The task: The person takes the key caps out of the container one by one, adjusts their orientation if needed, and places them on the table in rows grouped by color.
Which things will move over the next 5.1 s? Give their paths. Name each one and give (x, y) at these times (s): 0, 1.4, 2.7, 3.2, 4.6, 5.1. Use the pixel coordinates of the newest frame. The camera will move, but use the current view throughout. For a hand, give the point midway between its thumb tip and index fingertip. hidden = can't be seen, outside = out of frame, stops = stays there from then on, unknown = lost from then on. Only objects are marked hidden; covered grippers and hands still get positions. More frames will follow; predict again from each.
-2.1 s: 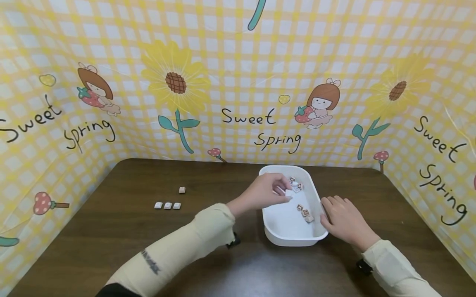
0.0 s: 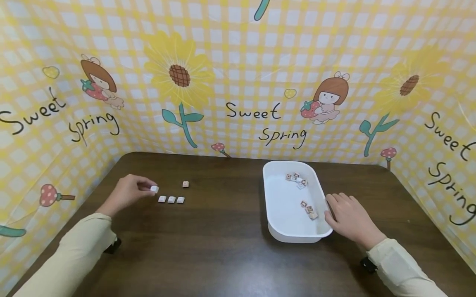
white keycap: (300, 186) (300, 186) hidden hidden (265, 198) (239, 202)
left hand: (151, 191) (151, 179) (294, 180) (294, 181) (260, 200) (234, 201)

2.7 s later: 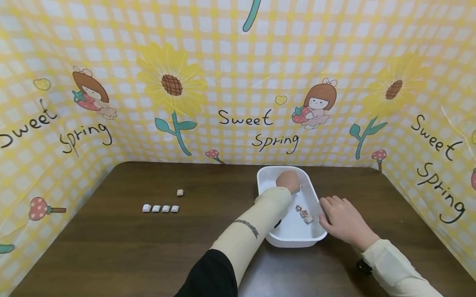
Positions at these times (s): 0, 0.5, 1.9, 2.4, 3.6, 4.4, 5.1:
white keycap: hidden hidden (258, 203) (233, 208) (185, 207) stops
left hand: (288, 184) (288, 185) (254, 205) (228, 207) (180, 207) (178, 208) (196, 175)

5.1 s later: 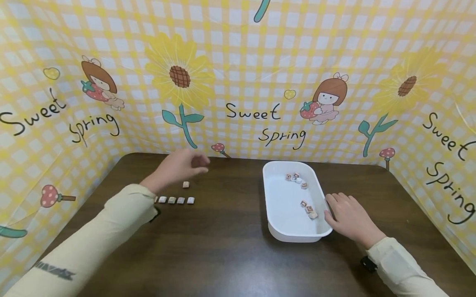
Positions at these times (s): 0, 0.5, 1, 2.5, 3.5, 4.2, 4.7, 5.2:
white keycap: (299, 181) (299, 181) hidden hidden (259, 213) (232, 208) (206, 200) (182, 192)
left hand: (203, 169) (290, 166) (291, 175) (305, 173) (256, 215) (229, 209) (203, 201) (182, 194)

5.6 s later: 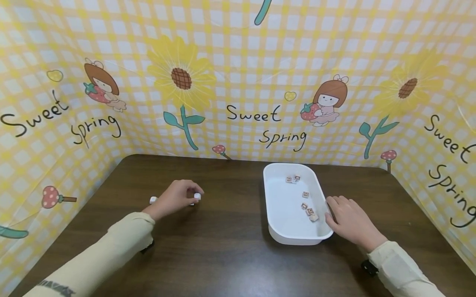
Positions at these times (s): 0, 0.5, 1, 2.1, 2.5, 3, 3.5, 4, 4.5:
beige keycap: (289, 180) (289, 180) (289, 180) hidden hidden hidden hidden (273, 194) (254, 210)
left hand: (193, 197) (196, 201) (196, 202) (292, 171) (287, 176) (292, 180) (305, 172) (275, 199) (251, 211)

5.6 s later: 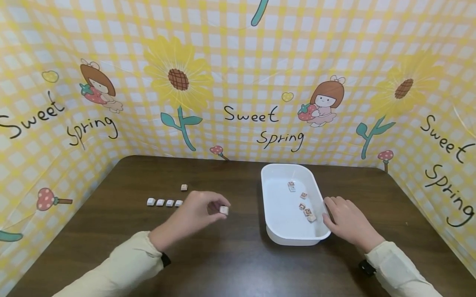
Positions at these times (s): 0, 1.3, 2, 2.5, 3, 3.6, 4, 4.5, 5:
beige keycap: (224, 210) (177, 186) stops
beige keycap: (303, 196) (303, 196) (303, 196) (303, 196) (303, 196) (294, 187) (287, 181) (277, 172) (249, 209)
left hand: (219, 210) (173, 186) (170, 182) (258, 162) (297, 183) (299, 188) (306, 180) (278, 181) (248, 211)

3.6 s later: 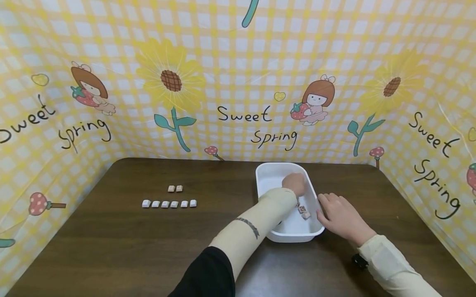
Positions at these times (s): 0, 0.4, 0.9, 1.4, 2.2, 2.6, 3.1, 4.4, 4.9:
beige keycap: (289, 186) (281, 180) (270, 171) (244, 208) (180, 181) (156, 184) (161, 187) stops
left hand: (293, 186) (299, 177) (271, 180) (242, 209) (176, 183) (152, 184) (156, 188) (174, 155) (285, 180)

